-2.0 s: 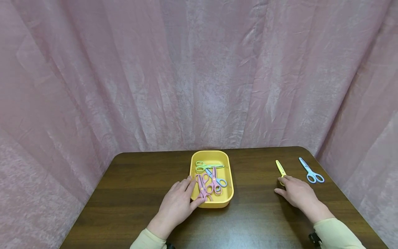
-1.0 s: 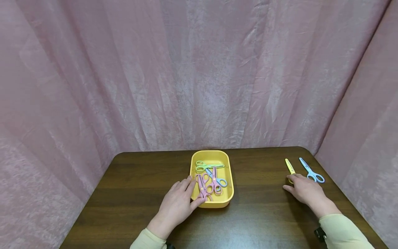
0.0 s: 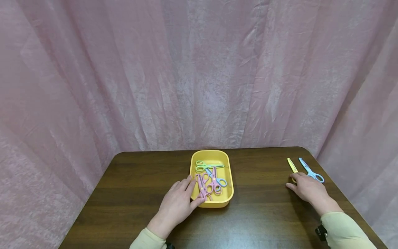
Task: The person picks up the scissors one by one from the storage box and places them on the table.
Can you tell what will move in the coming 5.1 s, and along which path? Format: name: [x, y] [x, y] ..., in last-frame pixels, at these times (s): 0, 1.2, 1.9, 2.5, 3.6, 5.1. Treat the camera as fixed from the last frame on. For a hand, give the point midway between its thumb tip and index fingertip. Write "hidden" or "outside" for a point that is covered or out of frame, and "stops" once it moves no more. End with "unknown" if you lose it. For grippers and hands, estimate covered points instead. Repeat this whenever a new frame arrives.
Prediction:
right hand: [286, 180] [272, 176] [250, 176] [236, 179] [213, 186] [211, 189]

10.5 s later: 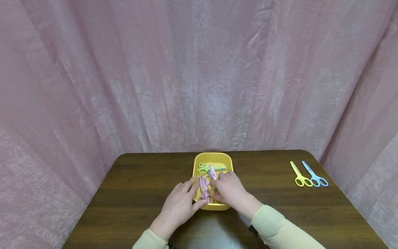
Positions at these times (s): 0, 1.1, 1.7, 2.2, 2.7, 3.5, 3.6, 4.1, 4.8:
pink scissors: [215, 178] [226, 174] [239, 171] [249, 172] [252, 178] [252, 183] stops
right hand: [212, 191] [221, 186] [235, 185] [244, 187] [249, 193] [248, 196] stops

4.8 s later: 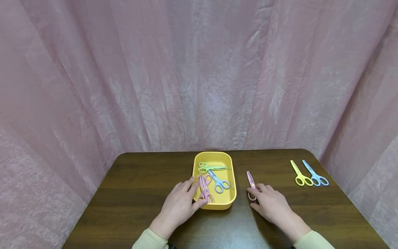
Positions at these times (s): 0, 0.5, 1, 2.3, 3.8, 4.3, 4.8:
pink scissors: [252, 185] [253, 185] [253, 185] [261, 179] [274, 174] [278, 173] [281, 173]
right hand: [247, 197] [246, 201] [246, 201] [253, 192] [264, 186] [268, 184] [272, 183]

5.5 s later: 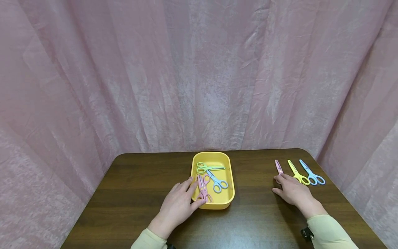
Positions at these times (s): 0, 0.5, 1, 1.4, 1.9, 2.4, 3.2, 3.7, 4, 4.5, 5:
right hand: [272, 183] [273, 183] [273, 183] [271, 182] [257, 178] [243, 177] [220, 179] [213, 181] [209, 179] [203, 175] [200, 173]

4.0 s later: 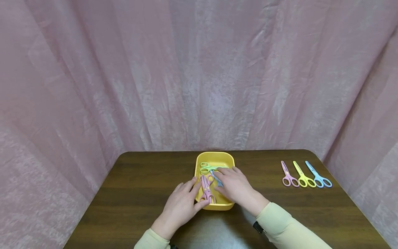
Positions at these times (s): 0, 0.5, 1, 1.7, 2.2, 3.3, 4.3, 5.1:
green scissors: [213, 168] [213, 168] [209, 168] [208, 169] [209, 172] [214, 180] stops
right hand: [212, 180] [207, 175] [204, 173] [206, 176] [207, 179] [216, 192] [203, 187] [204, 186]

